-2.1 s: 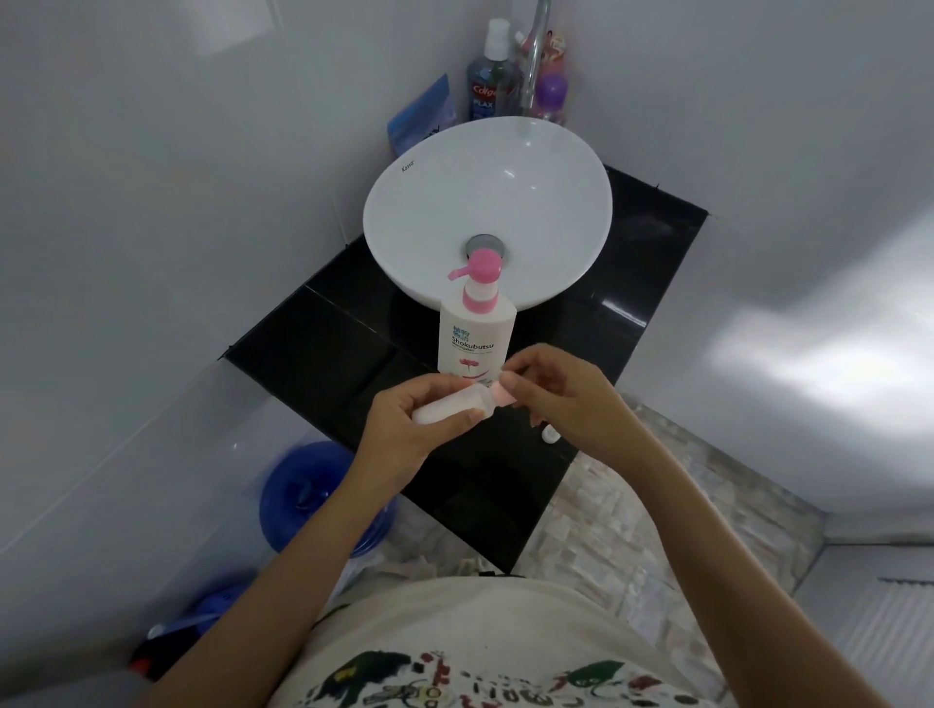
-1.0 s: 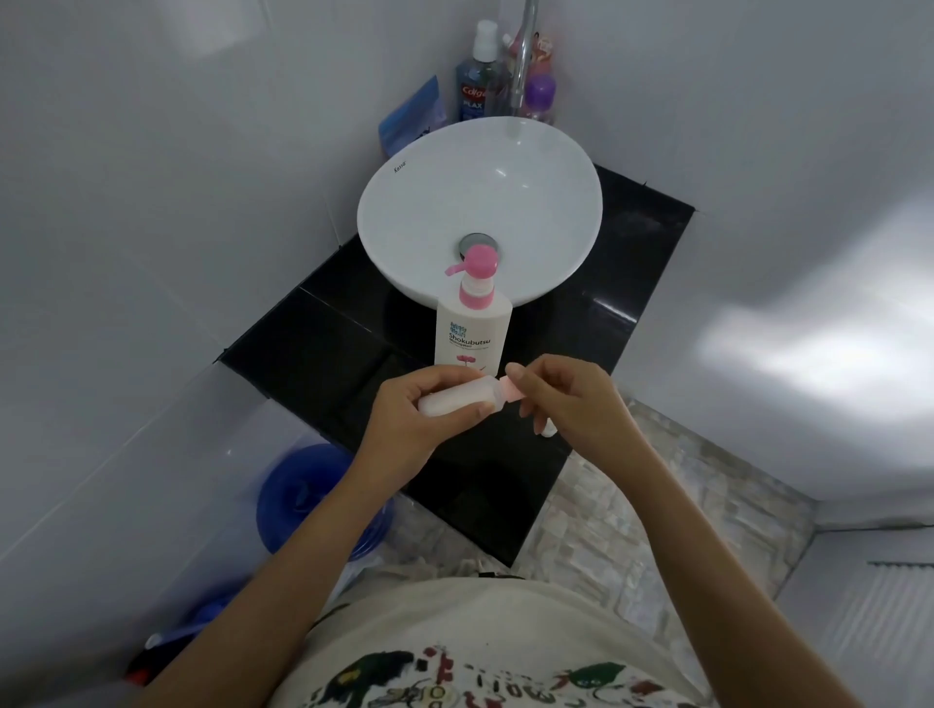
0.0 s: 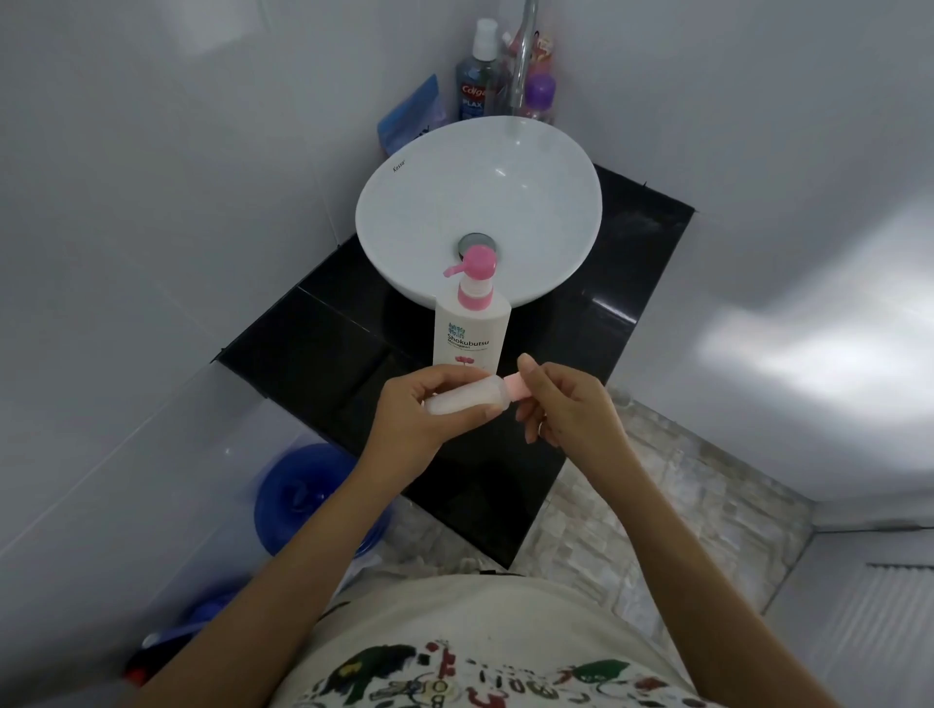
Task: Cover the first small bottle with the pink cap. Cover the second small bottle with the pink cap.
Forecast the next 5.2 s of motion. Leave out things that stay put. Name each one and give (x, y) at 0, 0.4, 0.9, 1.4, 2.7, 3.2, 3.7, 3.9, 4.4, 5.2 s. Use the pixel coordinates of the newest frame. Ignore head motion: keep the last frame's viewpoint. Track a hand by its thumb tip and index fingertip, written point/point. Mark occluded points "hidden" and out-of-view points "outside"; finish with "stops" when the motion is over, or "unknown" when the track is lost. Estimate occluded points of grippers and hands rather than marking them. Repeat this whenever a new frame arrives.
small white bottle: (466, 397) (464, 398) (469, 400) (499, 401) (492, 411) stops
small white bottle: hidden hidden hidden (462, 403) (447, 386) (435, 389) (456, 388) (455, 391) (457, 389) (464, 395)
small pink cap: hidden hidden hidden hidden (542, 405) (544, 375) (511, 368) (509, 375) (510, 378) (517, 385)
left hand: (495, 407)/(489, 371) (487, 406)/(486, 372) (490, 412)/(487, 378) (462, 414)/(451, 376) (446, 397)/(441, 362) (438, 387)/(433, 352) (469, 393)/(474, 365) (475, 396)/(480, 368) (476, 395)/(477, 365) (485, 401)/(487, 371)
right hand: (520, 360)/(511, 391) (517, 374)/(510, 373) (518, 378)/(512, 377) (508, 380)/(506, 366) (535, 402)/(550, 391) (540, 370)/(543, 366) (517, 381)/(505, 352) (512, 379)/(507, 361) (511, 363)/(510, 372) (518, 368)/(517, 379)

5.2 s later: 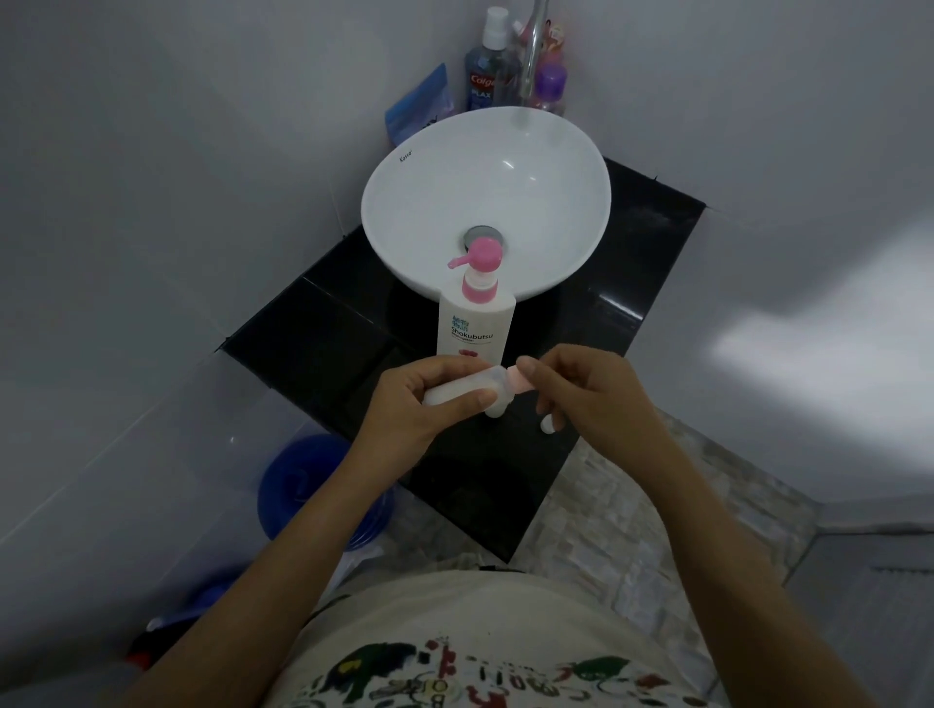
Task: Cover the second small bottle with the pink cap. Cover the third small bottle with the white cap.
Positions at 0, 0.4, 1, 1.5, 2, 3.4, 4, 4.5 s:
small pink cap: (520, 380) (522, 375) (518, 376) (495, 370) hidden (470, 383) stops
small translucent white bottle: (431, 394) (431, 394) (431, 394) (431, 394) (431, 394) (422, 379) (443, 386) (453, 381)
small white cap: (549, 425) (549, 425) (549, 425) hidden hidden (543, 412) (495, 357) (510, 360)
left hand: (487, 394)/(489, 364) (485, 391)/(490, 362) (483, 396)/(486, 368) (436, 390)/(427, 359) (419, 409)/(406, 377) (420, 386)/(418, 357) (443, 389)/(447, 364) (453, 386)/(459, 359)
right hand: (521, 362)/(520, 373) (524, 360)/(517, 362) (522, 368)/(513, 370) (489, 371)/(488, 351) (470, 388)/(468, 373) (537, 408)/(542, 403) (508, 365)/(496, 339) (506, 358)/(505, 347)

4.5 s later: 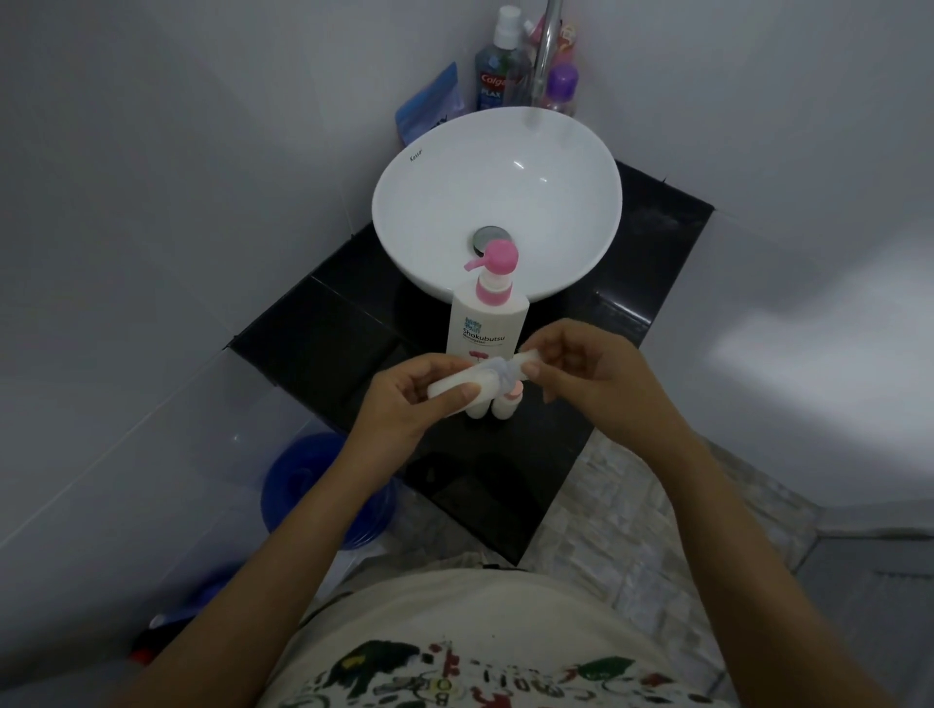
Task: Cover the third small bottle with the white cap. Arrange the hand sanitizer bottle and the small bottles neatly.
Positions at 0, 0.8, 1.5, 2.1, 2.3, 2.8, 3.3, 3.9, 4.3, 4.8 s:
small translucent white bottle: (468, 384) (476, 381) (477, 387) (478, 387) (477, 387) (464, 398) (449, 399) stops
small white cap: (525, 363) (533, 370) (537, 381) (535, 374) (533, 374) (511, 373) (451, 384) stops
white bottle with pink pump: (486, 326) (486, 326) (486, 326) (486, 326) (486, 326) (486, 326) (486, 326) (486, 326) (485, 324) (441, 302)
left hand: (469, 389)/(475, 362) (477, 384)/(485, 359) (480, 391)/(483, 365) (478, 393)/(481, 366) (476, 395)/(480, 365) (477, 410)/(472, 378) (454, 413)/(452, 386) (412, 391)/(423, 345) (464, 347)/(460, 318) (424, 328)/(416, 301)
right hand: (524, 362)/(521, 350) (531, 348)/(535, 373) (531, 350)/(535, 387) (528, 378)/(518, 368) (525, 370)/(518, 372) (499, 374)/(505, 369) (520, 378)/(529, 376) (528, 352)/(539, 329) (501, 351)/(505, 322) (466, 325)/(467, 305)

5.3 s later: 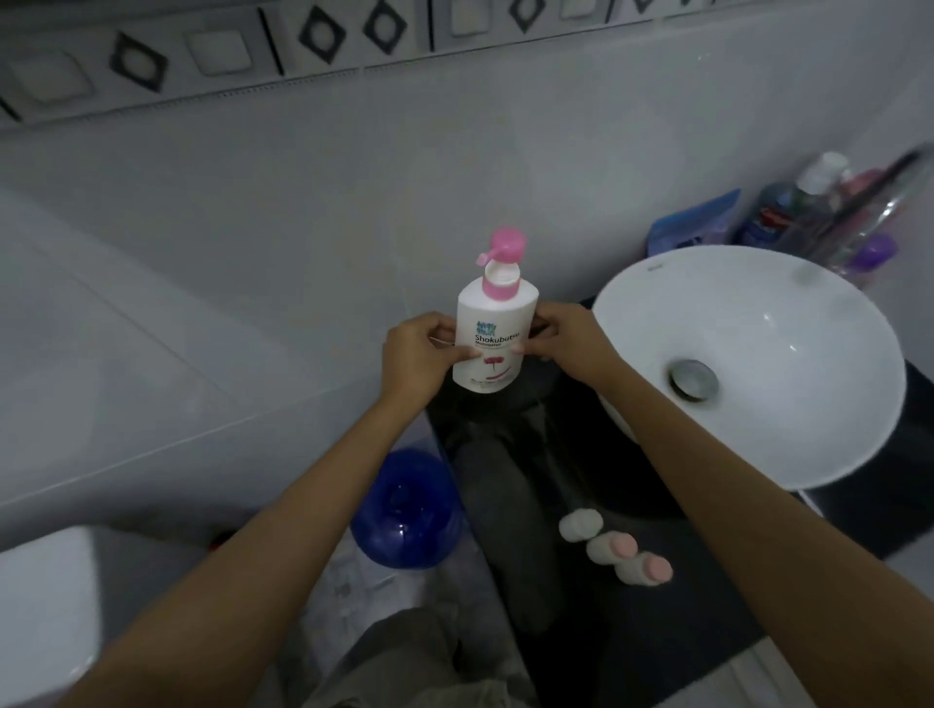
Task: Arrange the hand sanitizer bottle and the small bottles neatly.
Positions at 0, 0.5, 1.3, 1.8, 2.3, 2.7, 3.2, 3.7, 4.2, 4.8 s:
small white bottle: (606, 549) (606, 549) (606, 549) (604, 549) (599, 533) (520, 434) (481, 382) stops
small pink cap: (623, 546) (623, 546) (623, 546) (621, 544) (617, 527) (529, 416) (484, 363) stops
small translucent white bottle: (576, 527) (576, 527) (576, 527) (576, 526) (561, 513) (476, 419) (455, 386) stops
small white cap: (590, 521) (590, 521) (590, 521) (587, 518) (568, 499) (476, 401) (454, 369) stops
white bottle with pink pump: (492, 331) (464, 314) stops
left hand: (480, 352)/(463, 334) (455, 336)/(438, 323) (527, 440)/(523, 426) (577, 553)/(592, 519) (562, 525)/(570, 498) (482, 425)/(475, 404) (460, 390)/(449, 377) (461, 384)/(454, 372) (459, 396)/(447, 372) (508, 530)/(504, 495)
right hand: (513, 348)/(510, 320) (488, 330)/(482, 306) (633, 472)/(644, 465) (609, 561)/(627, 541) (605, 543)/(616, 524) (522, 436)/(531, 419) (483, 380)/(492, 376) (483, 376)/(489, 373) (490, 383)/(496, 360) (626, 510)/(648, 481)

